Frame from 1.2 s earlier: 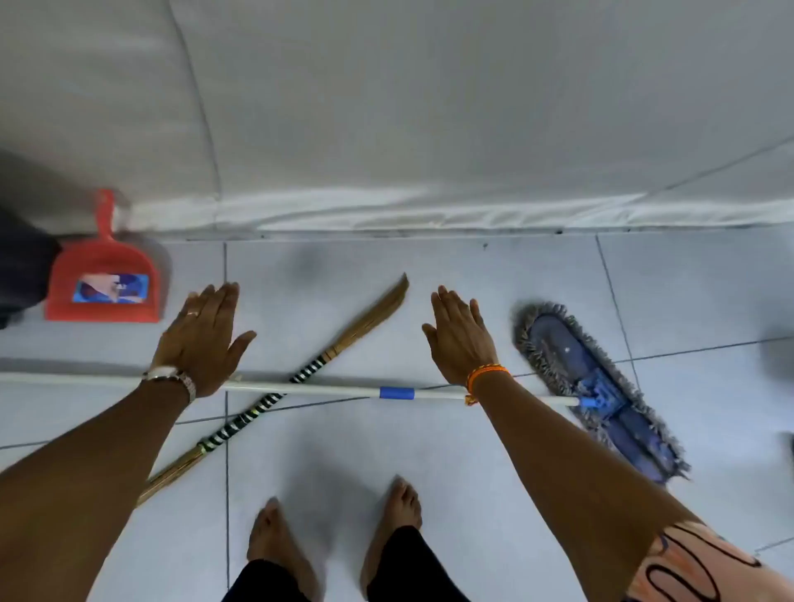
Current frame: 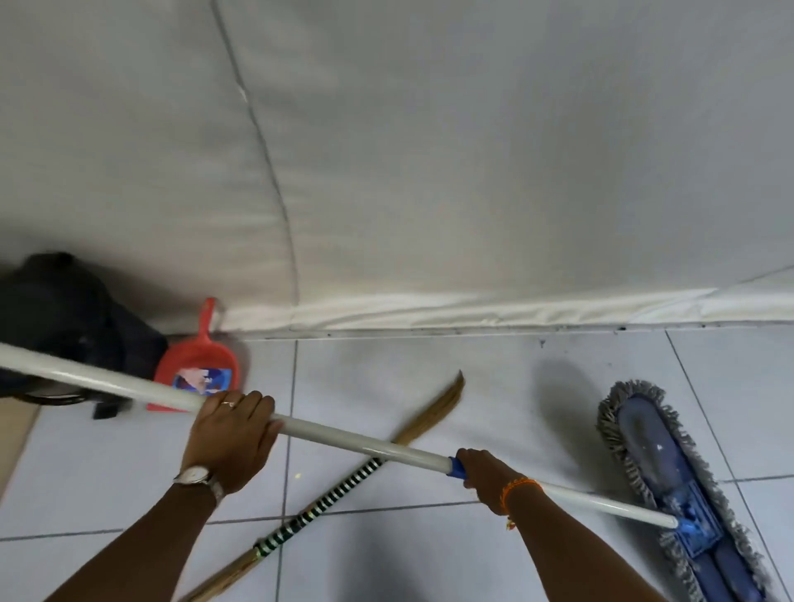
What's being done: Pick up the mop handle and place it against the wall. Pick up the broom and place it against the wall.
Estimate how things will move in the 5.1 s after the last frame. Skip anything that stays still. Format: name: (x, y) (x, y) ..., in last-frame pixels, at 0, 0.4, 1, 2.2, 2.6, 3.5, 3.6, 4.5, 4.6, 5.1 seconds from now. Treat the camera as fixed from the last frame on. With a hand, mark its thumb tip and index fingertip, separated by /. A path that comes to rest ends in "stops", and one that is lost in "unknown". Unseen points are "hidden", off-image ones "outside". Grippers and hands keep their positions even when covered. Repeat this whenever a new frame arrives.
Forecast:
flat mop with white handle and blue head: (457, 468) (511, 407) hidden hidden outside outside outside outside stops
left hand: (273, 421)/(264, 420) outside unknown
right hand: (472, 481)/(461, 476) (511, 419)/(511, 431) outside unknown

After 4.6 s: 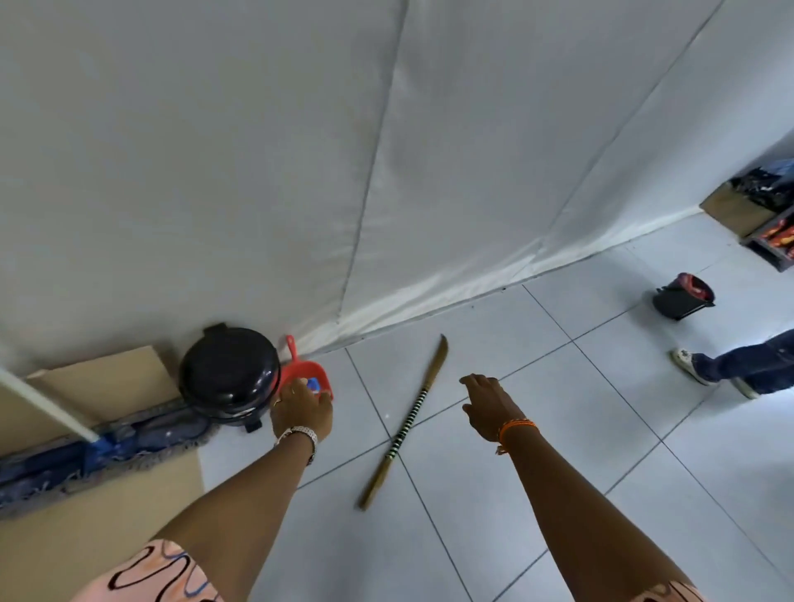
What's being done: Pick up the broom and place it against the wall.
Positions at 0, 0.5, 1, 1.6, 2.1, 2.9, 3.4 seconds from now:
straw broom with striped grip: (409, 422) (409, 422) (409, 422) (398, 410) (373, 293) outside outside
left hand: (325, 393)/(306, 386) (392, 389)/(370, 387) (403, 444)/(389, 437) (379, 425)/(380, 415) (382, 255)/(340, 243) outside outside
right hand: (467, 405)/(465, 378) (472, 374)/(460, 358) (430, 402)/(419, 390) (426, 390)/(417, 386) (400, 337)/(393, 326) (6, 508)/outside outside

